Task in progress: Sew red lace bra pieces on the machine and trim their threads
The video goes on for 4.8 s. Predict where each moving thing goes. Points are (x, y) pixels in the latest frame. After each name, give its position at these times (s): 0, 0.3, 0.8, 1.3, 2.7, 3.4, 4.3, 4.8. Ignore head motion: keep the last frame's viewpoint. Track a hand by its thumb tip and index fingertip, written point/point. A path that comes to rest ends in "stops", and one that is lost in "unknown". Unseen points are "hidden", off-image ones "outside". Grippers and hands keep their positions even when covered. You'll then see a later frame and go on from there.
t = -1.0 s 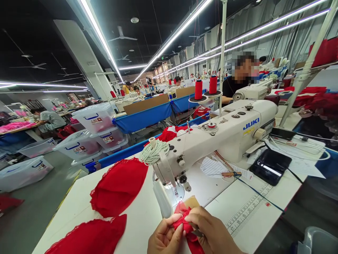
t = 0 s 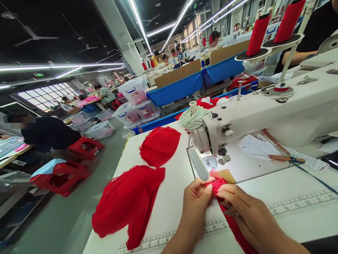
red lace bra piece: (221, 198) (222, 200) (228, 212) (231, 213) (237, 213) (253, 213) (250, 208) (246, 211)
metal thread snips: (229, 208) (228, 209) (230, 193) (238, 191) (249, 188) (275, 198) (268, 185) (280, 186)
left hand: (214, 184)/(214, 180) (217, 187)/(214, 181) (224, 191)/(218, 182) (221, 189)/(216, 181) (226, 192)/(220, 185) (225, 195)/(222, 198) (222, 195)/(217, 195) (220, 187)/(220, 189)
right hand: (235, 206)/(216, 195) (234, 205)/(216, 195) (225, 189)/(220, 192) (228, 185)/(226, 189) (232, 188)/(229, 182) (251, 191)/(249, 201) (254, 184)/(246, 181) (251, 177)/(248, 173)

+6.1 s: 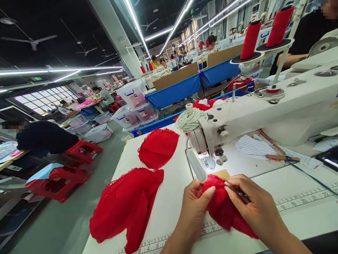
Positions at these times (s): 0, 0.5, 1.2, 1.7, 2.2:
red lace bra piece: (224, 205) (223, 205) (226, 209) (227, 238) (237, 253)
metal thread snips: (238, 192) (238, 192) (248, 203) (266, 185) (260, 182)
left hand: (217, 187)/(212, 189) (214, 184)/(212, 187) (215, 190)/(217, 196) (217, 216)/(206, 193) (232, 252)/(216, 219)
right hand: (230, 189)/(228, 191) (229, 189)/(228, 192) (238, 196)/(233, 192) (272, 201)/(262, 186) (234, 225)/(223, 216)

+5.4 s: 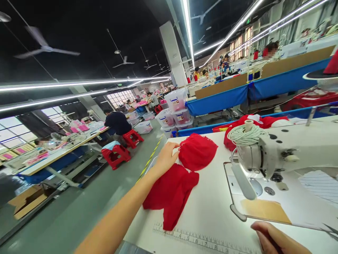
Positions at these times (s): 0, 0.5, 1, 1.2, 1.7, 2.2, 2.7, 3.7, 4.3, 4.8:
red lace bra piece: (174, 189) (172, 193) (239, 245) (248, 245) (272, 244) (279, 253) outside outside outside (295, 244)
left hand: (178, 152)/(180, 148) (188, 186)/(187, 191) (234, 222)/(242, 216) (245, 224)/(250, 227) (270, 214)/(263, 213) (273, 213)/(281, 218) (272, 210)/(277, 214) (272, 210)/(281, 223) (272, 218)/(265, 218) (261, 200)/(270, 210)

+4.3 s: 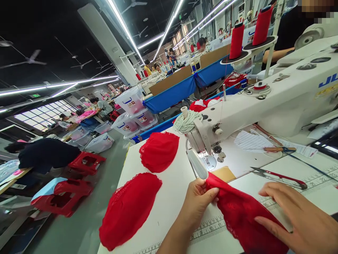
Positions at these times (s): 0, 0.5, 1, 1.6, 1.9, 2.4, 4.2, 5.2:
red lace bra piece: (243, 214) (240, 200) (207, 182) (206, 185) (208, 186) (212, 191) (240, 232) (236, 219)
metal thread snips: (261, 173) (261, 173) (261, 173) (261, 173) (261, 173) (265, 174) (254, 189) (255, 175)
left hand: (222, 188)/(219, 190) (211, 180)/(220, 182) (192, 170)/(196, 168) (193, 169)/(200, 168) (207, 178)/(208, 169) (207, 176)/(207, 170) unknown
right hand: (256, 215)/(257, 194) (247, 189)/(243, 192) (219, 183)/(217, 184) (219, 182)/(210, 172) (218, 180)/(217, 185) (269, 184)/(264, 176) (235, 199)/(245, 205) (246, 182)/(247, 180)

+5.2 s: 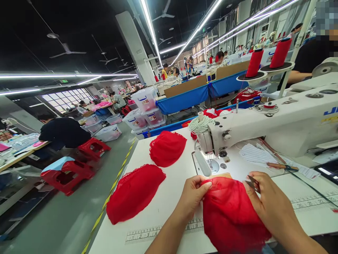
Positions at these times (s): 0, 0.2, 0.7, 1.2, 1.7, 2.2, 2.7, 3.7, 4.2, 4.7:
red lace bra piece: (231, 214) (226, 215) (221, 213) (220, 213) (220, 212) (219, 213) (224, 217) (223, 218) (223, 218) (227, 218)
metal thread snips: (254, 183) (233, 191) (221, 185) (220, 183) (220, 184) (219, 186) (234, 185) (226, 190) (227, 189) (246, 184)
left hand: (215, 181)/(210, 187) (215, 182)/(213, 187) (214, 182)/(216, 185) (214, 182)/(215, 186) (214, 182)/(215, 186) (216, 184)/(214, 191) (221, 191)/(213, 188) (219, 186)/(219, 188) (219, 187)/(218, 192) (222, 190)/(221, 193)
right hand: (244, 185)/(246, 185) (231, 194)/(232, 196) (224, 192)/(225, 187) (224, 191)/(224, 185) (224, 192)/(224, 186) (225, 192)/(221, 186) (225, 188)/(229, 190) (230, 199)/(229, 192) (229, 194)/(225, 191) (235, 187)/(232, 179)

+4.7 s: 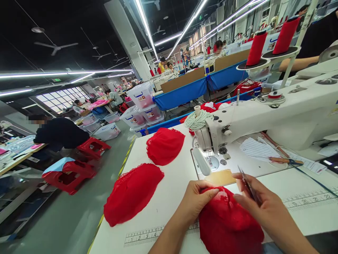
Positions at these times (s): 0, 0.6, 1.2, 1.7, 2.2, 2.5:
metal thread snips: (248, 185) (241, 190) (239, 190) (230, 190) (264, 178) (248, 190)
right hand: (237, 187)/(232, 177) (229, 184)/(229, 194) (226, 188)/(224, 190) (222, 185)/(230, 199) (254, 180)/(259, 197) (236, 190)/(232, 194)

